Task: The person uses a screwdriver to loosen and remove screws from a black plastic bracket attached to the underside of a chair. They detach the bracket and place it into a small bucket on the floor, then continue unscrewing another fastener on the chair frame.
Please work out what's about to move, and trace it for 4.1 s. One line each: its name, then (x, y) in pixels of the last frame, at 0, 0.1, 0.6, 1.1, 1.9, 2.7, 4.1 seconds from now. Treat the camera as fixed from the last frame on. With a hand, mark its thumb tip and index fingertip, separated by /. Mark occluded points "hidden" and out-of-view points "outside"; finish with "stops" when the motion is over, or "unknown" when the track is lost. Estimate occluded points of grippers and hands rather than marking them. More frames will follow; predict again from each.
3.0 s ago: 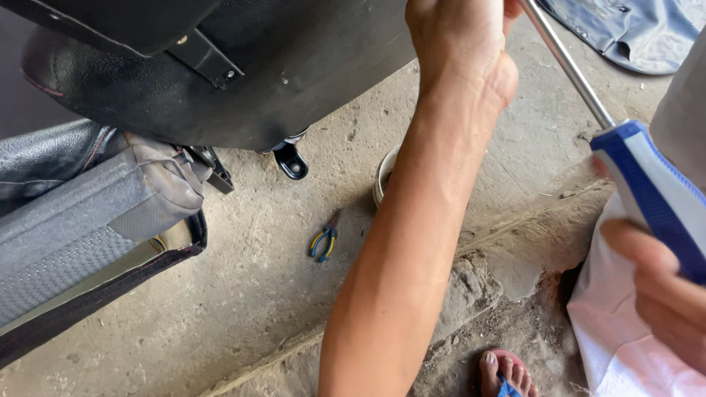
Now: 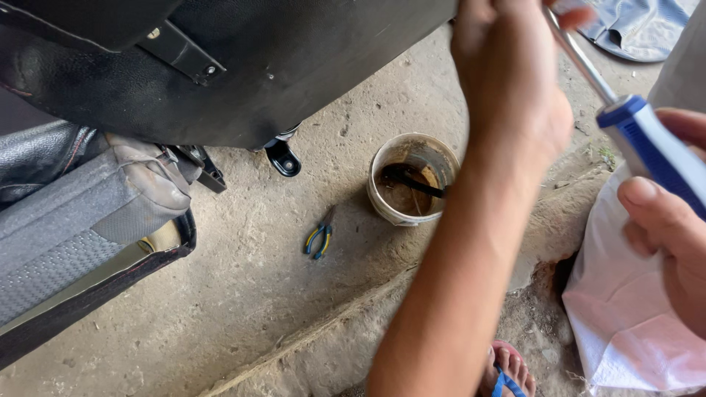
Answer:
blue and white screwdriver: (631, 126) (610, 142) (559, 157) (555, 164) (573, 166) (585, 165) (582, 160)
left hand: outside (578, 33)/(542, 27) (566, 227)/(561, 201) (572, 245)/(605, 258) (576, 251)/(635, 282) (605, 265)/(574, 253) (610, 269)/(638, 247)
right hand: (631, 181)/(630, 141) (658, 166)/(598, 163) (546, 193)/(583, 153) (596, 182)/(555, 188) (587, 185)/(548, 198) (579, 163)/(555, 181) (601, 177)/(565, 167)

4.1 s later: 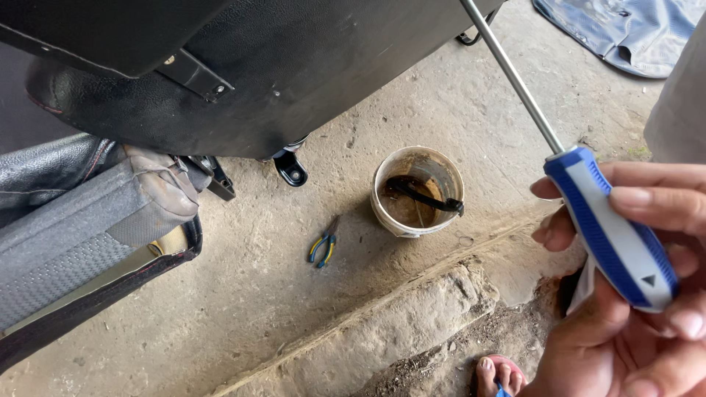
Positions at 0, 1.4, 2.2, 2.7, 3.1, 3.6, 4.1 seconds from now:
blue and white screwdriver: (577, 179) (582, 181) (552, 180) (559, 181) (538, 192) (544, 198) (554, 187)
left hand: (605, 288)/(635, 267) (604, 267)/(616, 247) (592, 321)/(632, 323) (579, 257)/(606, 224) (542, 253)/(594, 236) (528, 259)/(610, 272) (533, 242)/(619, 241)
right hand: (593, 196)/(561, 185) (607, 178)/(572, 186) (645, 214)/(585, 182) (654, 139)/(566, 161) (645, 147)/(552, 174) (635, 150)/(558, 168) (573, 203)/(553, 200)

